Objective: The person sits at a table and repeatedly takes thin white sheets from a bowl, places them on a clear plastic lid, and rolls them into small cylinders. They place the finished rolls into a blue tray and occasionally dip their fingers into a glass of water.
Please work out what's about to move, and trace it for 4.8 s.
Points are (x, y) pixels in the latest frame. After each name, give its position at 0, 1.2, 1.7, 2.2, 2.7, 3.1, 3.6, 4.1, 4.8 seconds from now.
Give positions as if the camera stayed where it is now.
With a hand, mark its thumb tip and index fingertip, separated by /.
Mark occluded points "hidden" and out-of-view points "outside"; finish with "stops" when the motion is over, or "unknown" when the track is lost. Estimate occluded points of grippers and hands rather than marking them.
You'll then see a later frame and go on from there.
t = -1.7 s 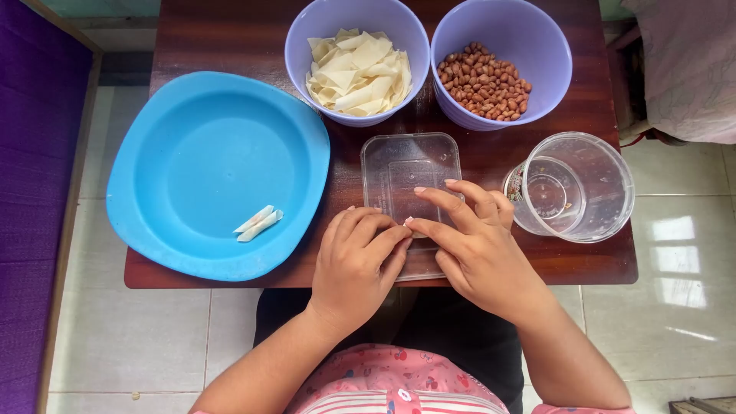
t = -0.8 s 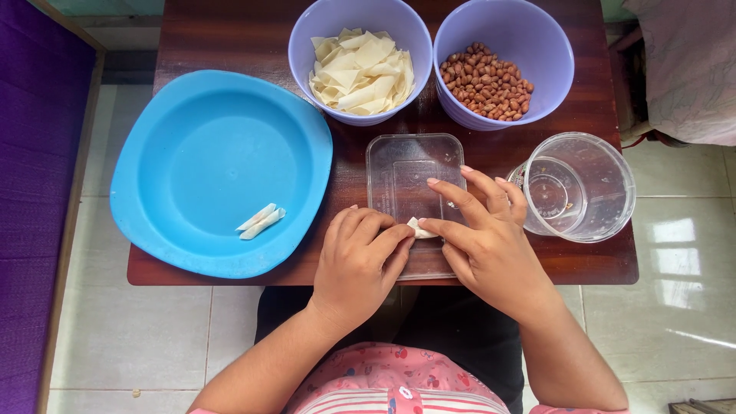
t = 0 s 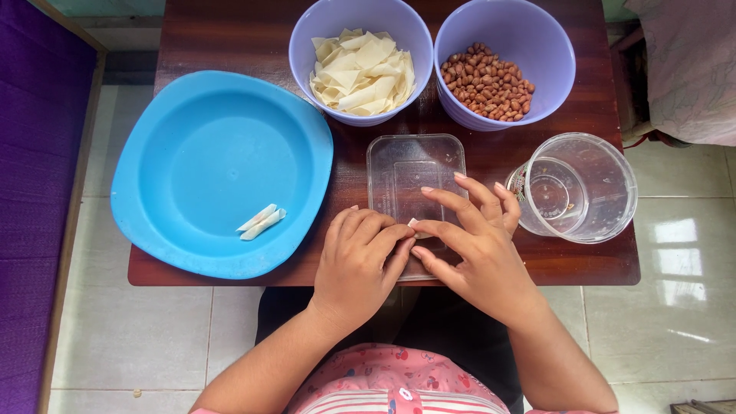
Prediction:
left hand: (406, 241)/(406, 229) (406, 239)/(403, 224) (402, 237)/(401, 222) (402, 236)/(397, 221) (402, 236)/(398, 222) (403, 240)/(401, 214) (406, 238)/(405, 221) stops
right hand: (417, 252)/(416, 230) (418, 242)/(417, 225) stops

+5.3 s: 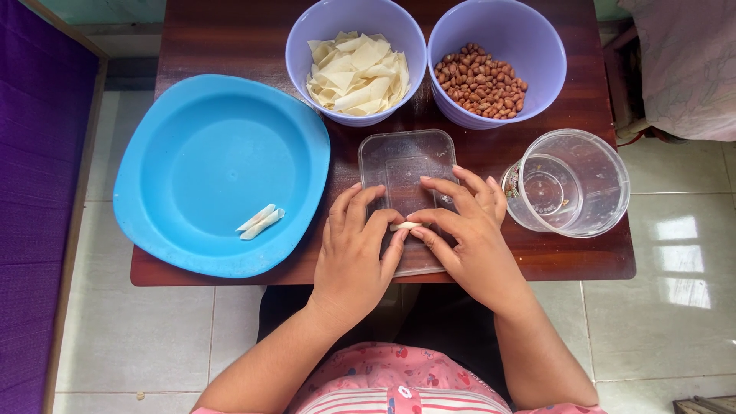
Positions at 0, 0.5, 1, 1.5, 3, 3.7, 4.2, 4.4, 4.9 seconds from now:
small white pastry roll: (407, 225) (411, 230) (405, 228) (408, 227) (225, 235) (227, 233) (228, 233) (230, 233) (238, 223)
left hand: (402, 233)/(394, 219) (410, 239)/(403, 228) (407, 232)/(399, 228) (408, 234)/(402, 225) (212, 250)/(210, 239) (205, 248)/(207, 241) (208, 249)/(208, 242) (210, 251)/(208, 240) (214, 230)/(210, 212)
right hand: (413, 235)/(411, 223) (419, 221)/(415, 226) (412, 239)/(410, 222) (414, 234)/(413, 221) (231, 239)/(221, 233) (241, 234)/(226, 231) (242, 233)/(227, 226) (244, 233)/(230, 227) (257, 186)/(239, 174)

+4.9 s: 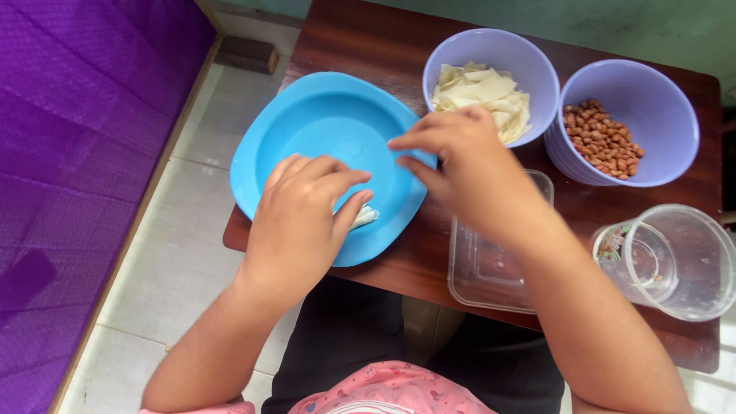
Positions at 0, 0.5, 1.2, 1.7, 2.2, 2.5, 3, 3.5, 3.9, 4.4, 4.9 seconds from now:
thin white pastry wrapper: hidden (482, 84) (512, 102) (535, 247) (532, 245) (525, 251) (523, 246) (523, 248) (525, 249) (522, 248) (522, 242)
clear rectangular plastic lid: (500, 245) (500, 245) (500, 245) (500, 245) (500, 245) (500, 245) (505, 215) stops
left hand: (363, 198)/(364, 181) (432, 81)/(438, 83) (479, 100)/(476, 99) (510, 243)/(524, 238) (518, 240)/(534, 228) (510, 243)/(533, 229) (509, 229)/(525, 218) (524, 238)/(535, 213) (524, 246)/(535, 220) (524, 242)/(517, 232) (518, 242)/(517, 233)
right hand: (407, 169)/(394, 154) (494, 106)/(491, 90) (529, 103)/(528, 90) (552, 248)/(550, 240) (549, 250)/(543, 249) (542, 254)/(537, 257) (539, 256)/(531, 258) (541, 252)/(530, 258) (544, 257)/(534, 264) (539, 253)/(533, 252) (526, 259)/(528, 248)

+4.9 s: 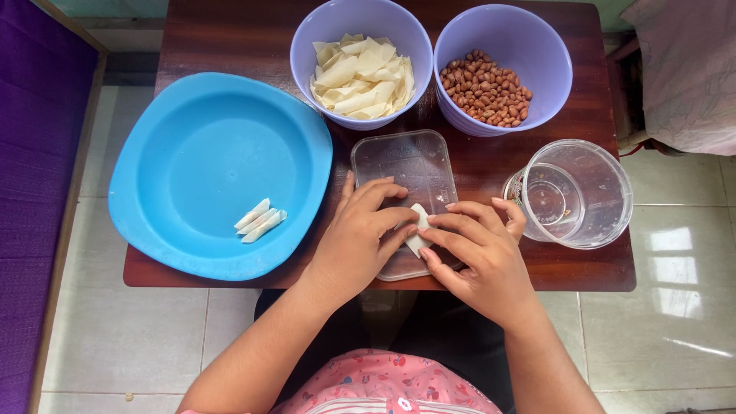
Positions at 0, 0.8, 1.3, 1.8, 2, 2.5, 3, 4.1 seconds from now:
thin white pastry wrapper: (417, 230) (420, 231) (429, 235) (428, 241) (426, 235) (424, 233) (422, 234) (435, 233)
clear rectangular plastic lid: (406, 202) (415, 209) (418, 208) (421, 208) (426, 208) (424, 206) (421, 210) (439, 210)
left hand: (416, 229)/(414, 221) (414, 259)/(419, 236) (420, 247)/(417, 238) (422, 243)/(405, 243) (420, 251)/(407, 235) (418, 252)/(421, 220) (411, 255)/(418, 230) (498, 89)/(486, 92)
right hand: (423, 247)/(420, 236) (428, 248)/(426, 241) (444, 236)/(442, 236) (444, 231)/(442, 238) (435, 230)/(441, 229) (436, 231)/(433, 216) (438, 233)/(424, 222) (521, 121)/(519, 112)

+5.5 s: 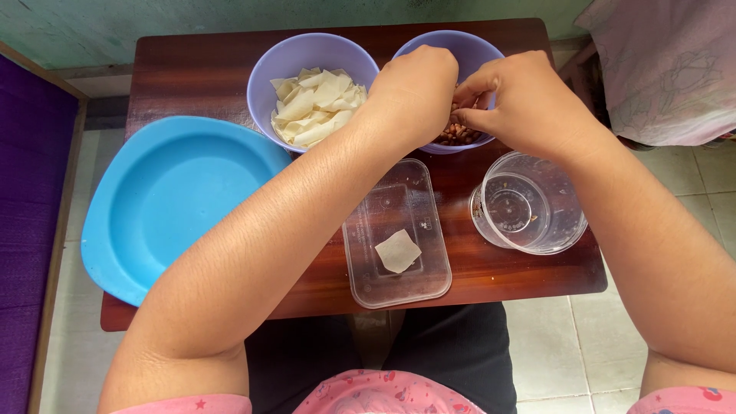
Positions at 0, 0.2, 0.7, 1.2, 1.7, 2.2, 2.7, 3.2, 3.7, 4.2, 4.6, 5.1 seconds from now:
clear rectangular plastic lid: (396, 232) (396, 232) (396, 232) (396, 232) (382, 226) stops
left hand: (438, 110)/(435, 99) (450, 105)/(442, 98) (470, 243)/(482, 207) (386, 278)/(390, 261) (382, 268)/(381, 261) (381, 270)/(382, 263) (383, 268)/(380, 270) (384, 266)/(379, 266) (381, 270)/(382, 271) (383, 265)/(384, 263) stops
right hand: (467, 117)/(458, 101) (464, 106)/(468, 100) (489, 227)/(498, 206) (410, 283)/(415, 266) (393, 261)/(390, 254) (393, 265)/(390, 259) (394, 266)/(391, 259) (392, 273)/(388, 261) (395, 265)/(387, 260) stops

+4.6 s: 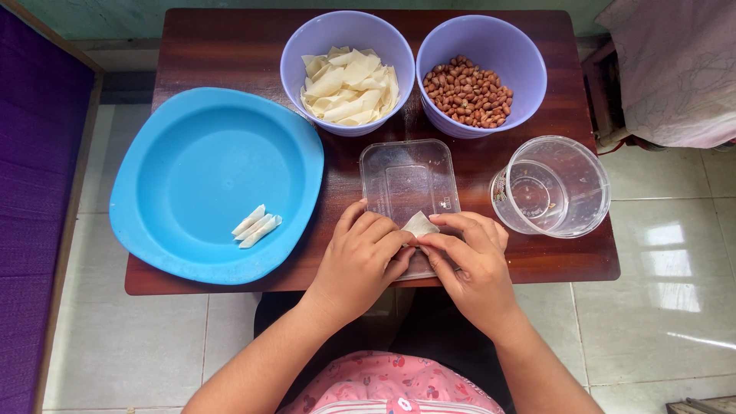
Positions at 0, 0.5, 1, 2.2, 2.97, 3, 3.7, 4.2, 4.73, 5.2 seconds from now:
right hand: (421, 244)/(417, 238) (419, 245)/(419, 239) (419, 248)/(420, 242) (420, 242)/(420, 237) (418, 244)/(419, 234) (418, 245)/(419, 233) (436, 255)/(437, 229) (503, 221)/(526, 220) (536, 215)/(531, 204) (451, 257)/(426, 231)

